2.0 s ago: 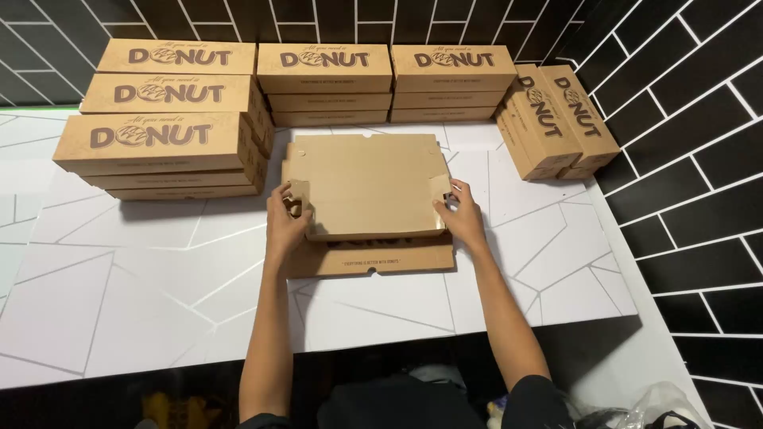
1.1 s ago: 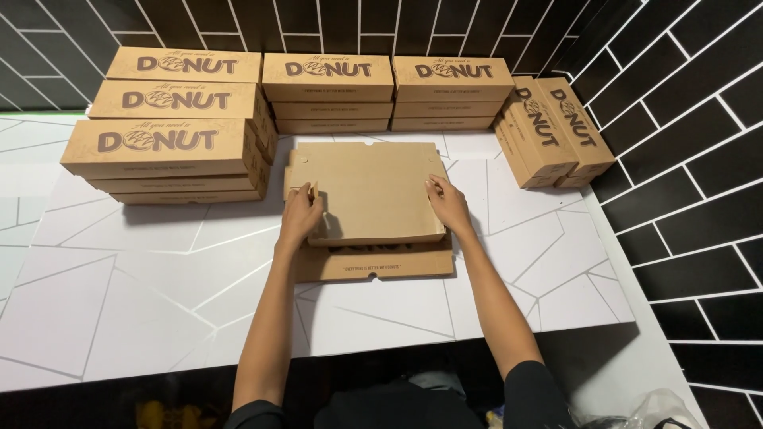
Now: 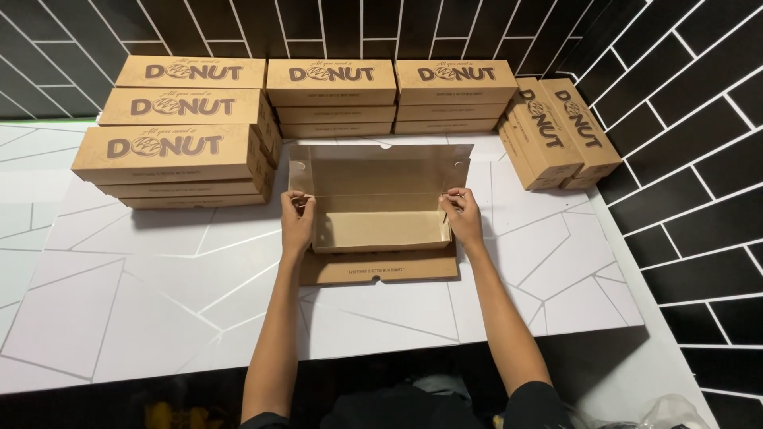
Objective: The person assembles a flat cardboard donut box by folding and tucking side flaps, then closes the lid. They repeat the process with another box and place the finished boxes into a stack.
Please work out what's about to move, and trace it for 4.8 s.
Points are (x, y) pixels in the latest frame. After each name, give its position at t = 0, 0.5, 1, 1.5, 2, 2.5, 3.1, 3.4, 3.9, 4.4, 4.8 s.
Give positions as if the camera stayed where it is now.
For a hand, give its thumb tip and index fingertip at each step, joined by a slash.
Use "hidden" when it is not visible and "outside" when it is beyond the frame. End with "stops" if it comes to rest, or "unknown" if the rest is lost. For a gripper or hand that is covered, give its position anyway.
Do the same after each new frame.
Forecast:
left hand: (312, 200)/(302, 195) (311, 216)/(303, 212) (317, 216)/(313, 216) (316, 219)/(313, 217) (313, 217)/(309, 215) stops
right hand: (441, 200)/(449, 193) (439, 215)/(450, 204) (391, 222)/(401, 230) (305, 215)/(328, 237) (311, 221)/(317, 230) (302, 229)/(325, 233) (314, 234)/(326, 236) (306, 232)/(322, 234) (318, 227)/(324, 236) (320, 229)/(323, 232) (320, 230)/(323, 240)

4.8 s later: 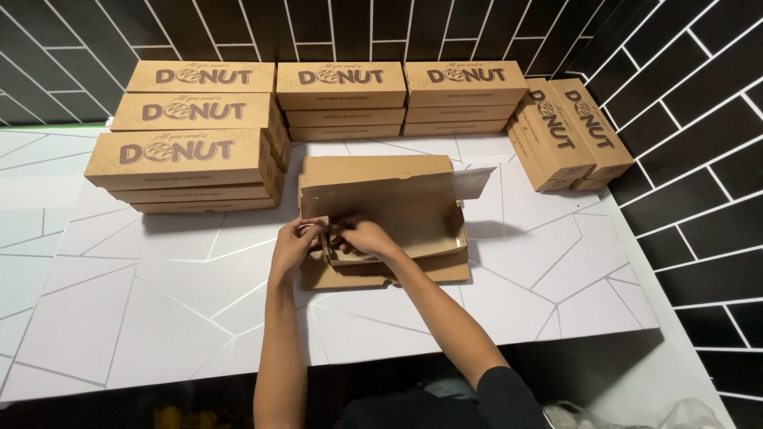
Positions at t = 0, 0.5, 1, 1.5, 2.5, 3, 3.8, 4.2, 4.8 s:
left hand: (323, 225)/(319, 219) (325, 230)/(321, 221) (326, 230)/(323, 223) (331, 230)/(321, 226) (426, 243)/(423, 235) (464, 222)/(456, 218) stops
right hand: (334, 235)/(337, 245) (331, 242)/(339, 246) (327, 235)/(334, 241) (358, 224)/(362, 226) (461, 220)/(460, 217) (460, 218)/(459, 215) stops

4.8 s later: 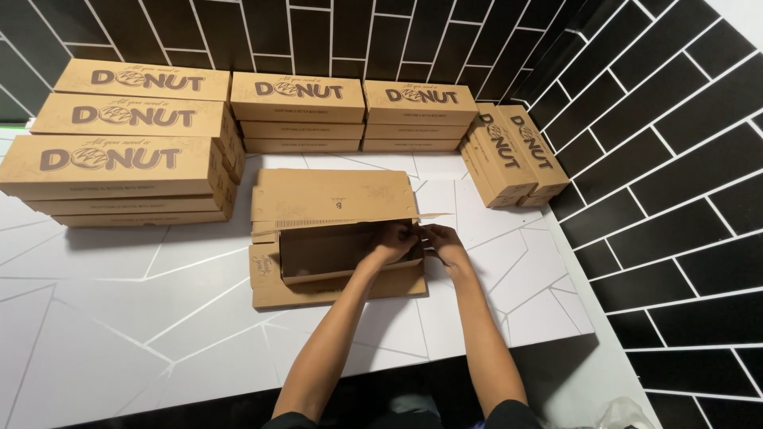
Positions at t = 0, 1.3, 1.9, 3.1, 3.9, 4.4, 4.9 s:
brown cardboard donut box: (348, 247) (349, 250) (348, 248) (372, 223) (350, 215) stops
left hand: (419, 237)/(412, 232) (360, 254)/(351, 256) (333, 288)/(327, 274) (332, 283)/(340, 266) (303, 261)/(301, 249) (311, 257)/(303, 248) (311, 255)/(301, 246)
right hand: (416, 228)/(413, 230) (419, 228)/(433, 222) (411, 220)/(416, 192) (351, 274)/(363, 271) (388, 246)/(393, 238) (319, 273)/(336, 252) (397, 252)/(416, 237)

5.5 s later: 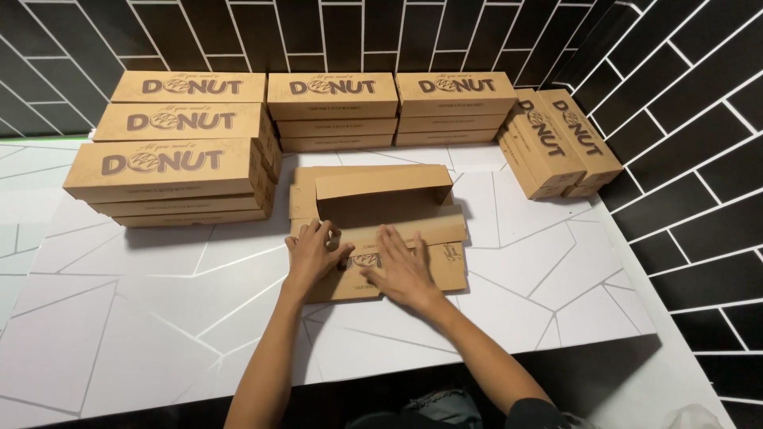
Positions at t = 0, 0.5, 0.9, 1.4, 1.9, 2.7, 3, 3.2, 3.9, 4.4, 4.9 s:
right hand: (357, 267)/(377, 237) (374, 251)/(399, 222) (369, 252)/(387, 222) (337, 272)/(353, 236) (419, 223)/(442, 211) (410, 225)/(433, 210) (338, 269)/(352, 238) (390, 233)/(409, 215) (366, 247)/(379, 225) (364, 245)/(384, 221) (424, 218)/(448, 207)

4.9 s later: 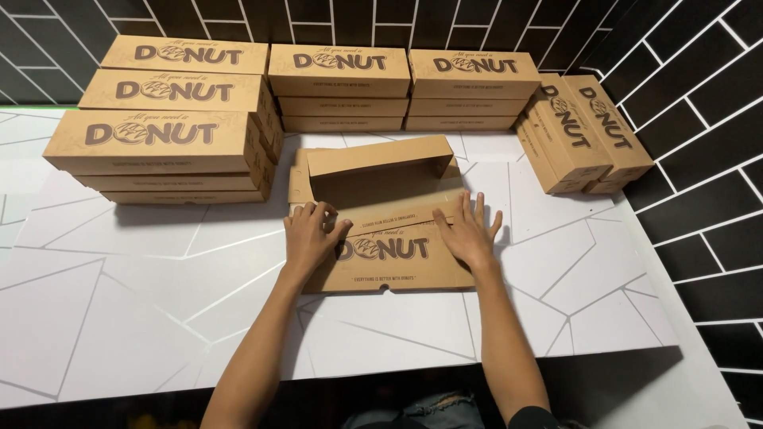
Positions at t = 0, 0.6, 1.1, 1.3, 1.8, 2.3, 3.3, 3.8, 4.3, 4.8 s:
right hand: (433, 207)/(460, 197) (394, 223)/(415, 202) (348, 245)/(369, 216) (343, 254)/(359, 224) (386, 223)/(409, 203) (409, 212)/(426, 201) (418, 209)/(441, 198) (404, 217)/(426, 199) (335, 258)/(353, 226) (431, 208)/(453, 197)

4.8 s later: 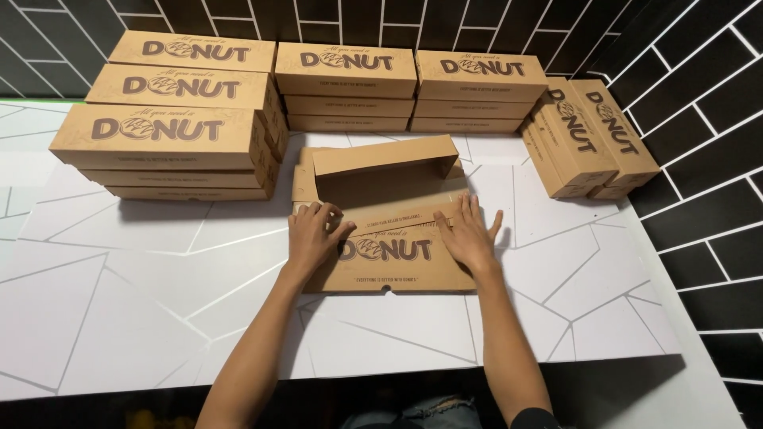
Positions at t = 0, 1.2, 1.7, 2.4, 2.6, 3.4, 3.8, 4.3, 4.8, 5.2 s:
right hand: (435, 209)/(458, 199) (349, 250)/(362, 222) (379, 230)/(401, 209) (394, 223)/(417, 207) (342, 255)/(359, 223) (348, 254)/(365, 224) (425, 211)/(448, 199) (364, 244)/(374, 217) (378, 229)/(399, 207) (392, 227)/(412, 209)

